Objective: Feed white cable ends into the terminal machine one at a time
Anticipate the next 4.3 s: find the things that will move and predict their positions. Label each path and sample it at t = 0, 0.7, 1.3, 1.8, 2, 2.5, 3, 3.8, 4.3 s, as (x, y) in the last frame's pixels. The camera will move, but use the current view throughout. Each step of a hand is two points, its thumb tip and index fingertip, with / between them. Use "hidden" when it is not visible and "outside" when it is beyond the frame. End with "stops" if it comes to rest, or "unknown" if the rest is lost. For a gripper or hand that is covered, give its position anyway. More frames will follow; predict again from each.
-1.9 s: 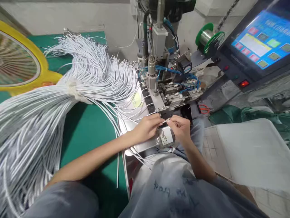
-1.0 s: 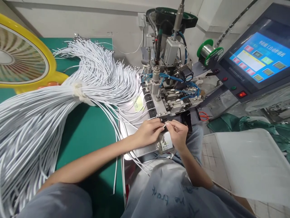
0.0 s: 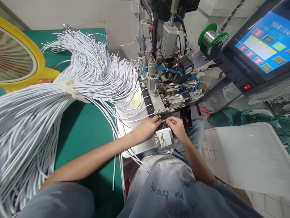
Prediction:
white cable: (164, 121) (133, 122) (132, 122) (128, 126) (127, 125) (126, 125) (134, 117) stops
white cable: hidden hidden hidden (136, 155) (136, 155) (141, 151) (168, 126) (165, 127) (165, 126)
white cable: hidden hidden hidden hidden (134, 159) (137, 155) (152, 146) (152, 149) (152, 149)
left hand: (156, 124)/(160, 121) (156, 124)/(163, 121) (154, 125)/(157, 124) (146, 121)/(149, 120) (146, 120)/(148, 120) (153, 121)/(151, 123) (164, 126)/(167, 127) (164, 130)/(167, 130) (162, 127)/(164, 130)
right hand: (166, 120)/(166, 121) (165, 120)/(166, 122) (164, 119)/(166, 122) (161, 139)/(159, 142) (142, 162)/(139, 163) (147, 160)/(142, 158) (170, 126)/(172, 120) (166, 128)/(164, 130) (166, 127)/(165, 129)

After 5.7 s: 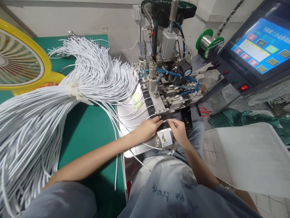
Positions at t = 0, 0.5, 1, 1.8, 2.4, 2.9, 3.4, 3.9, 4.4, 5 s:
white cable: (165, 121) (131, 126) (131, 127) (130, 128) (131, 128) (136, 120) stops
white cable: (153, 147) (153, 147) (153, 147) (153, 147) (155, 148) (169, 124) (167, 128) (166, 127) (166, 122) (132, 126)
left hand: (156, 125)/(163, 123) (154, 125)/(163, 121) (155, 126)/(163, 121) (150, 127)/(151, 129) (152, 127)/(152, 128) (161, 126)/(168, 124) (163, 128)/(168, 130) (162, 126)/(163, 124) (158, 126)/(163, 123) (155, 125)/(164, 121)
right hand: (169, 121)/(165, 123) (166, 120)/(165, 122) (166, 121)/(165, 123) (168, 118)/(169, 123) (164, 149)/(163, 151) (171, 123)/(169, 124) (169, 127)/(167, 130) (168, 126)/(170, 134) (170, 121)/(167, 123) (166, 121)/(166, 123)

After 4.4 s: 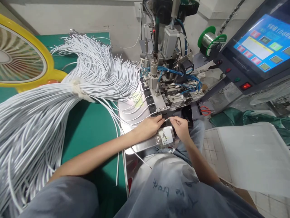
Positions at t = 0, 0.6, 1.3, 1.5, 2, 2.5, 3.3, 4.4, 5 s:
white cable: (167, 119) (133, 124) (132, 125) (131, 125) (128, 122) (136, 118) stops
white cable: (142, 160) (142, 160) (142, 160) (142, 160) (138, 153) (168, 122) (167, 121) (164, 119) (131, 125)
left hand: (158, 124)/(163, 121) (156, 123)/(164, 119) (155, 124)/(160, 122) (151, 124)/(151, 127) (152, 119)/(151, 123) (164, 123)/(168, 124) (161, 123)/(168, 125) (156, 123)/(159, 121) (156, 124)/(164, 119)
right hand: (170, 119)/(167, 121) (166, 119)/(167, 121) (164, 117)/(167, 121) (168, 115)/(170, 121) (143, 162)/(142, 166) (170, 123)/(170, 120) (168, 121)/(168, 125) (168, 118)/(167, 119) (166, 118)/(166, 120)

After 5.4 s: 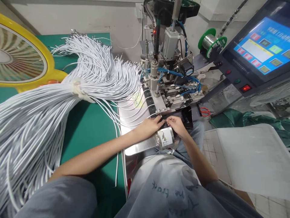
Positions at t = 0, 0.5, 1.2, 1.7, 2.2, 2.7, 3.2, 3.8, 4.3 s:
white cable: (131, 125) (131, 126) (127, 120) (135, 118) stops
white cable: hidden hidden (120, 164) (132, 150) (168, 129) (167, 123) (165, 123) stops
white cable: (116, 170) (116, 170) (116, 170) (130, 153) (139, 158) stops
left hand: (156, 125)/(164, 120) (156, 124)/(164, 120) (147, 120)/(149, 119) (147, 121)/(149, 121) (168, 131)/(169, 128) (163, 124)/(166, 125) (163, 125)/(166, 125) (163, 125)/(165, 127) (159, 123)/(162, 123)
right hand: (166, 119)/(167, 122) (164, 118)/(166, 121) (128, 168)/(123, 162) (135, 161)/(133, 159) (166, 132)/(168, 131) (169, 122)/(167, 121) (168, 122)/(165, 125) (166, 121)/(164, 126) (167, 121)/(168, 131)

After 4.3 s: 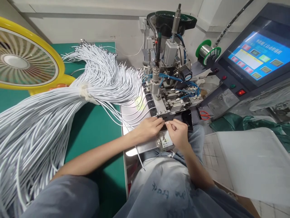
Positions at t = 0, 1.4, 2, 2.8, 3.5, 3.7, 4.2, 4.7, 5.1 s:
white cable: (165, 123) (134, 126) (133, 126) (131, 124) (137, 125) (137, 125) (137, 125) hidden hidden
white cable: (140, 157) (140, 157) (140, 157) (139, 157) (154, 147) (166, 128) (168, 127) (165, 124) (165, 125)
left hand: (160, 124)/(162, 125) (157, 126)/(164, 123) (156, 127)/(161, 124) (152, 122)/(151, 125) (166, 133)/(161, 139) (167, 130)/(168, 129) (165, 127)/(166, 130) (161, 125)/(159, 129) (165, 126)/(162, 129)
right hand: (167, 123)/(168, 132) (166, 121)/(167, 124) (165, 120)/(169, 126) (142, 163)/(145, 165) (156, 148)/(157, 150) (164, 130)/(165, 128) (168, 127)/(166, 127) (167, 124)/(165, 127) (166, 123)/(163, 127)

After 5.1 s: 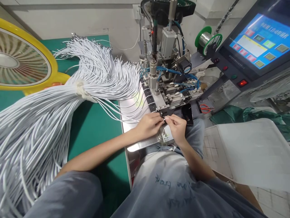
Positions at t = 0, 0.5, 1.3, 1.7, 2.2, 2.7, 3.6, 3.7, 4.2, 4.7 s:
white cable: (164, 119) (164, 119) (165, 118) (133, 123) (133, 122) (131, 123) (130, 123) (130, 123) (129, 123) (137, 122)
left hand: (164, 120)/(162, 124) (160, 119)/(159, 122) (158, 121)/(160, 122) (157, 121)/(163, 118) (157, 121)/(164, 118) (153, 123)/(153, 125) (153, 124)/(152, 126) (153, 124)/(152, 126) (151, 122)/(153, 122) (129, 96)/(127, 90)
right hand: (166, 117)/(163, 121) (166, 118)/(169, 127) (167, 116)/(167, 118) (167, 116)/(166, 118) (166, 116)/(166, 117) (173, 112)/(173, 115) (173, 113)/(172, 115) (171, 113)/(170, 116) (175, 113)/(176, 119) (160, 127)/(159, 131)

